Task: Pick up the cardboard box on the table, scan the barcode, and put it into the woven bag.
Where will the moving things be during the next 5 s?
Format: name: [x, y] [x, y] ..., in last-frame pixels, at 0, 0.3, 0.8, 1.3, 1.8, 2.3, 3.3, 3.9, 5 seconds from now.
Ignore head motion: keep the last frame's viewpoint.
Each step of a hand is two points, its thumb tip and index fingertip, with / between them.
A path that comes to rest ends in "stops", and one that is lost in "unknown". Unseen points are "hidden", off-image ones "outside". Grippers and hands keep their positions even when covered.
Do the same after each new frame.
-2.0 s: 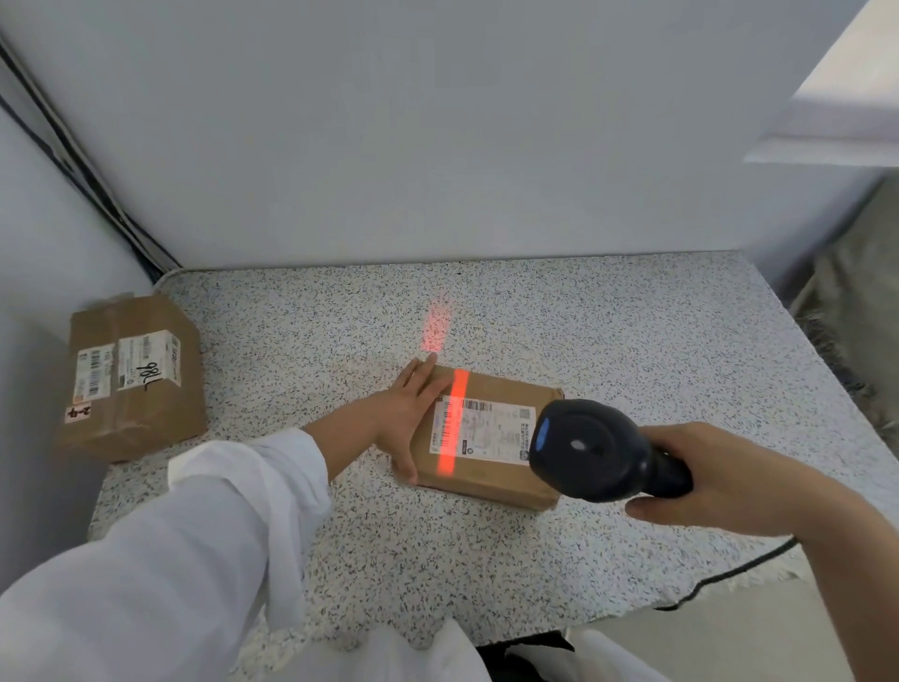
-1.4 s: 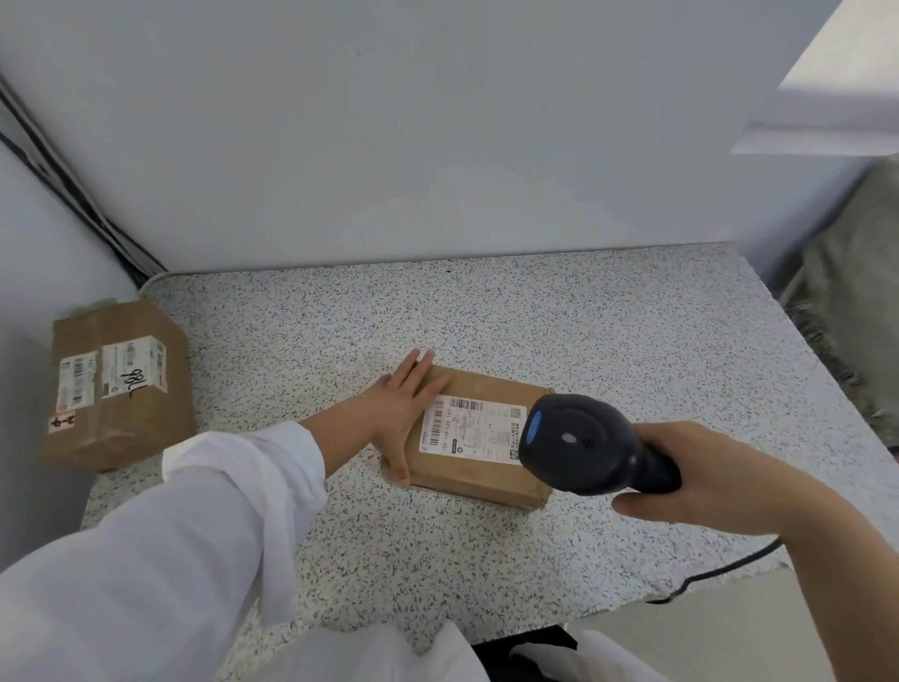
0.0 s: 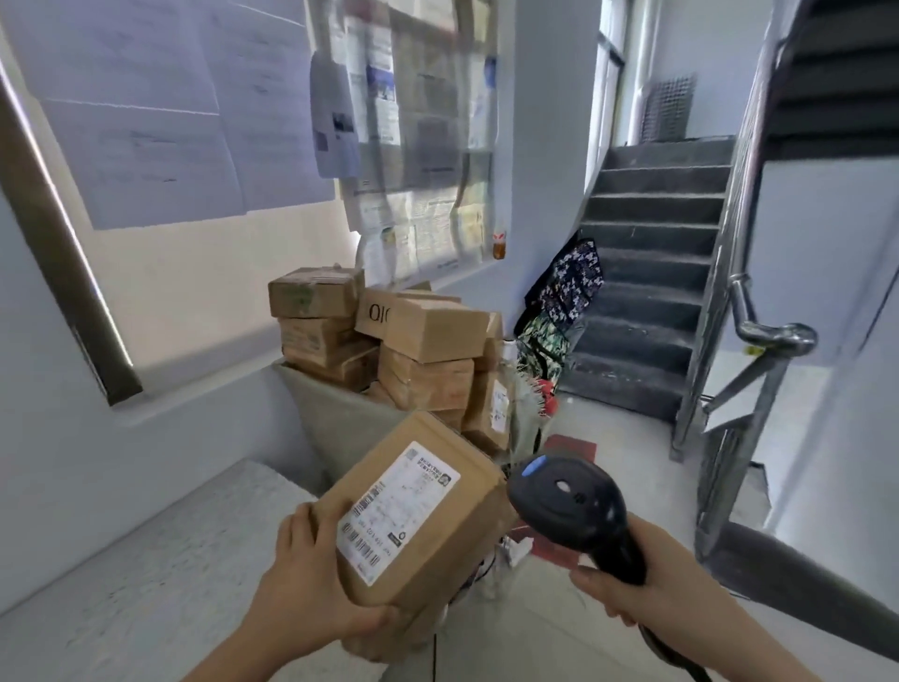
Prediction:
black barcode scanner: [579, 512] [620, 392] [658, 311] [631, 263] [559, 237] [515, 249] [511, 258] [534, 260] [602, 369]
cardboard box with white shipping label: [414, 518] [501, 432] [574, 360] [586, 299] [542, 267] [517, 278] [516, 275] [535, 271] hidden
left hand: [404, 614]/[348, 484] [516, 486]/[446, 415] [598, 393]/[525, 360] [602, 323]/[538, 309] [549, 270]/[499, 269] [515, 280]/[469, 287] [499, 273]/[470, 283] [534, 296]/[522, 307] [694, 479]/[678, 505]
right hand: [558, 566]/[559, 519] [609, 432]/[609, 410] [656, 336]/[652, 327] [637, 282]/[627, 280] [560, 250]/[557, 250] [519, 262]/[515, 261] [517, 270]/[512, 271] [544, 271]/[536, 274] [623, 387]/[613, 391]

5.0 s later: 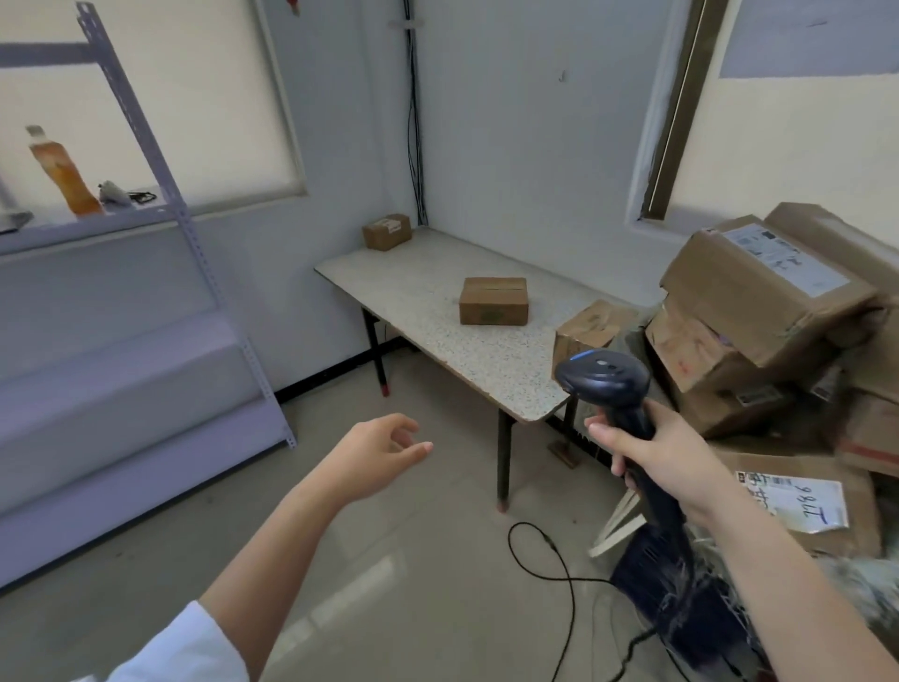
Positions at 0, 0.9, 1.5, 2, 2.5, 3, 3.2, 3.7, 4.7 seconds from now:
black barcode scanner: [614, 394] [529, 293] [489, 275] [503, 272] [503, 268] [497, 264] [492, 263] [492, 254] [510, 249]
cardboard box with green print: [493, 301] [493, 301] [496, 303] [499, 309] [496, 306] [489, 293] [488, 291] [480, 287] [522, 264]
left hand: [430, 439]/[421, 425] [464, 304]/[465, 295] [467, 305]/[482, 280] [480, 309]/[491, 285] [475, 285]/[488, 279] [470, 255]/[480, 255] [474, 263]/[475, 258] [453, 265]/[456, 260] [492, 264]/[486, 260]
right hand: [588, 426]/[592, 425] [512, 307]/[517, 306] [472, 282]/[477, 283] [486, 277]/[492, 280] [485, 273]/[492, 277] [479, 272]/[487, 272] [475, 271]/[482, 270] [473, 262]/[481, 263] [489, 259]/[493, 260]

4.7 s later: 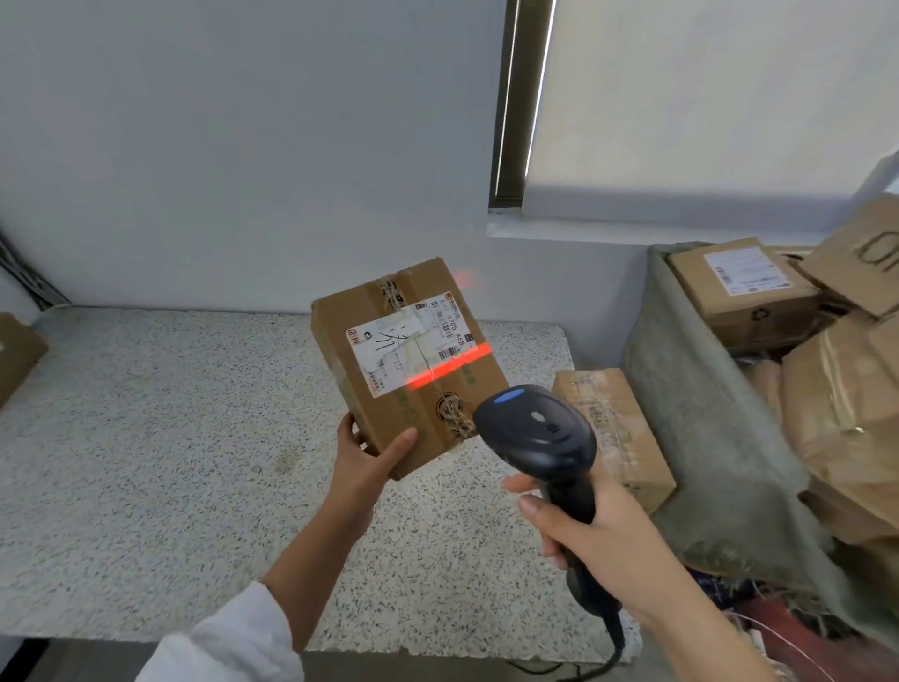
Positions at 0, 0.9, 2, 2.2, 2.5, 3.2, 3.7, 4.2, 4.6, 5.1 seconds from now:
black barcode scanner: [545, 444] hidden hidden [799, 383] [769, 415] [744, 470] [760, 467] [710, 466] [707, 460] [672, 450]
cardboard box with green print: [409, 363] hidden [732, 220] stops
cardboard box with Chinese lettering: [618, 433] [618, 433] [618, 433] [618, 433] [609, 446] [601, 461] [586, 445] [520, 437] [517, 415] [513, 407]

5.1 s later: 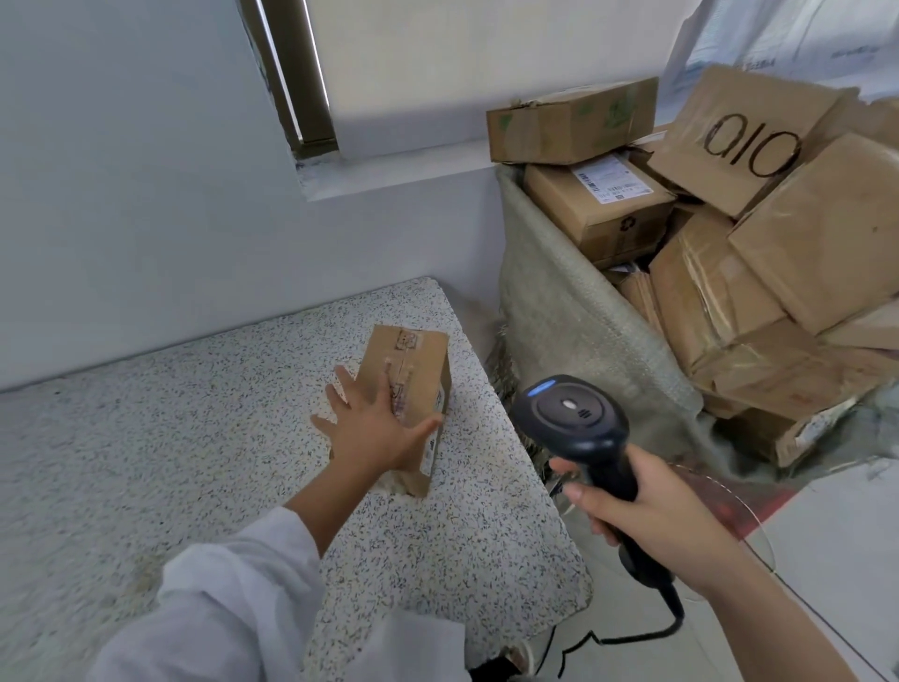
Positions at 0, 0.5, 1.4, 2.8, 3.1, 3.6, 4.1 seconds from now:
black barcode scanner: [580, 430] [572, 443] [548, 491] hidden hidden hidden hidden
cardboard box with Chinese lettering: [405, 405] [421, 405] [422, 371] hidden hidden hidden hidden
left hand: [437, 417]/[382, 359] [393, 404]/[386, 370] [385, 370]/[387, 329] unknown
right hand: [560, 488]/[555, 463] [560, 515]/[568, 483] [543, 568]/[545, 532] unknown

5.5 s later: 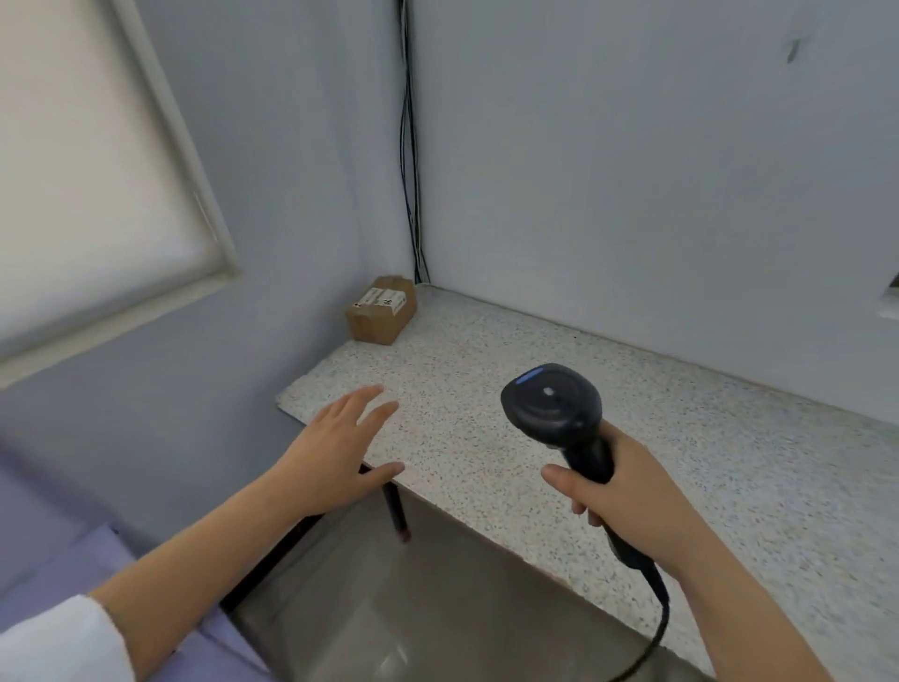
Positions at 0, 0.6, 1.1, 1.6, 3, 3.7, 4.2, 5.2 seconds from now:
black barcode scanner: [562, 415] [466, 346] [408, 279] [403, 258] [373, 300] [377, 298] [456, 303] hidden
small cardboard box marked 986: [382, 309] [382, 309] [372, 293] [389, 309] [417, 350] [413, 348] [480, 345] outside
left hand: [413, 466]/[397, 397] [371, 353]/[369, 323] [361, 280]/[351, 273] [399, 310]/[371, 293] [389, 361]/[376, 320] [387, 358]/[379, 321] [436, 346]/[445, 299] outside
right hand: [536, 464]/[550, 437] [449, 377]/[461, 361] [386, 303]/[399, 288] [384, 276]/[390, 269] [353, 315]/[361, 315] [356, 315]/[364, 310] [428, 320]/[444, 317] unknown

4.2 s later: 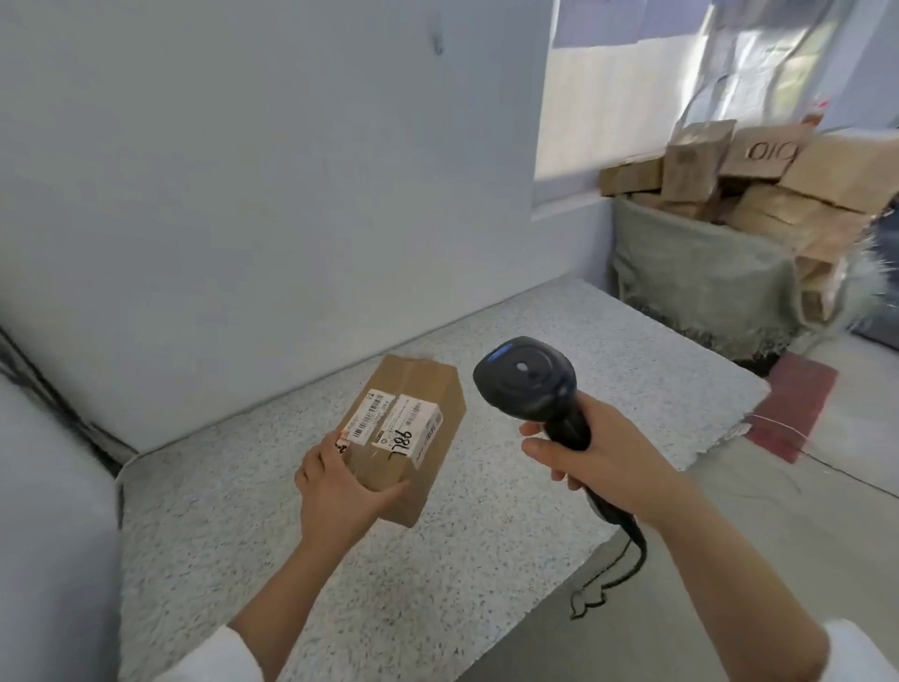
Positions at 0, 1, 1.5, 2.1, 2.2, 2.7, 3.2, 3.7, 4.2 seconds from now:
black barcode scanner: [534, 389] outside outside outside outside [897, 27] [832, 67] [824, 72] [814, 75]
small cardboard box marked 986: [400, 436] [854, 159] outside [877, 42] [860, 48] [779, 78] [751, 108] [746, 113] [728, 132]
left hand: [409, 479]/[333, 428] [864, 186]/[757, 151] outside/[844, 40] [895, 40]/[823, 24] [876, 46]/[807, 32] [770, 80]/[735, 70] [739, 120]/[698, 113] [734, 122]/[700, 113] [705, 149]/[680, 147]
right hand: [520, 440]/[526, 418] outside outside outside outside outside/[875, 48] [833, 81]/[827, 85] [825, 84]/[817, 88] [817, 86]/[806, 91]

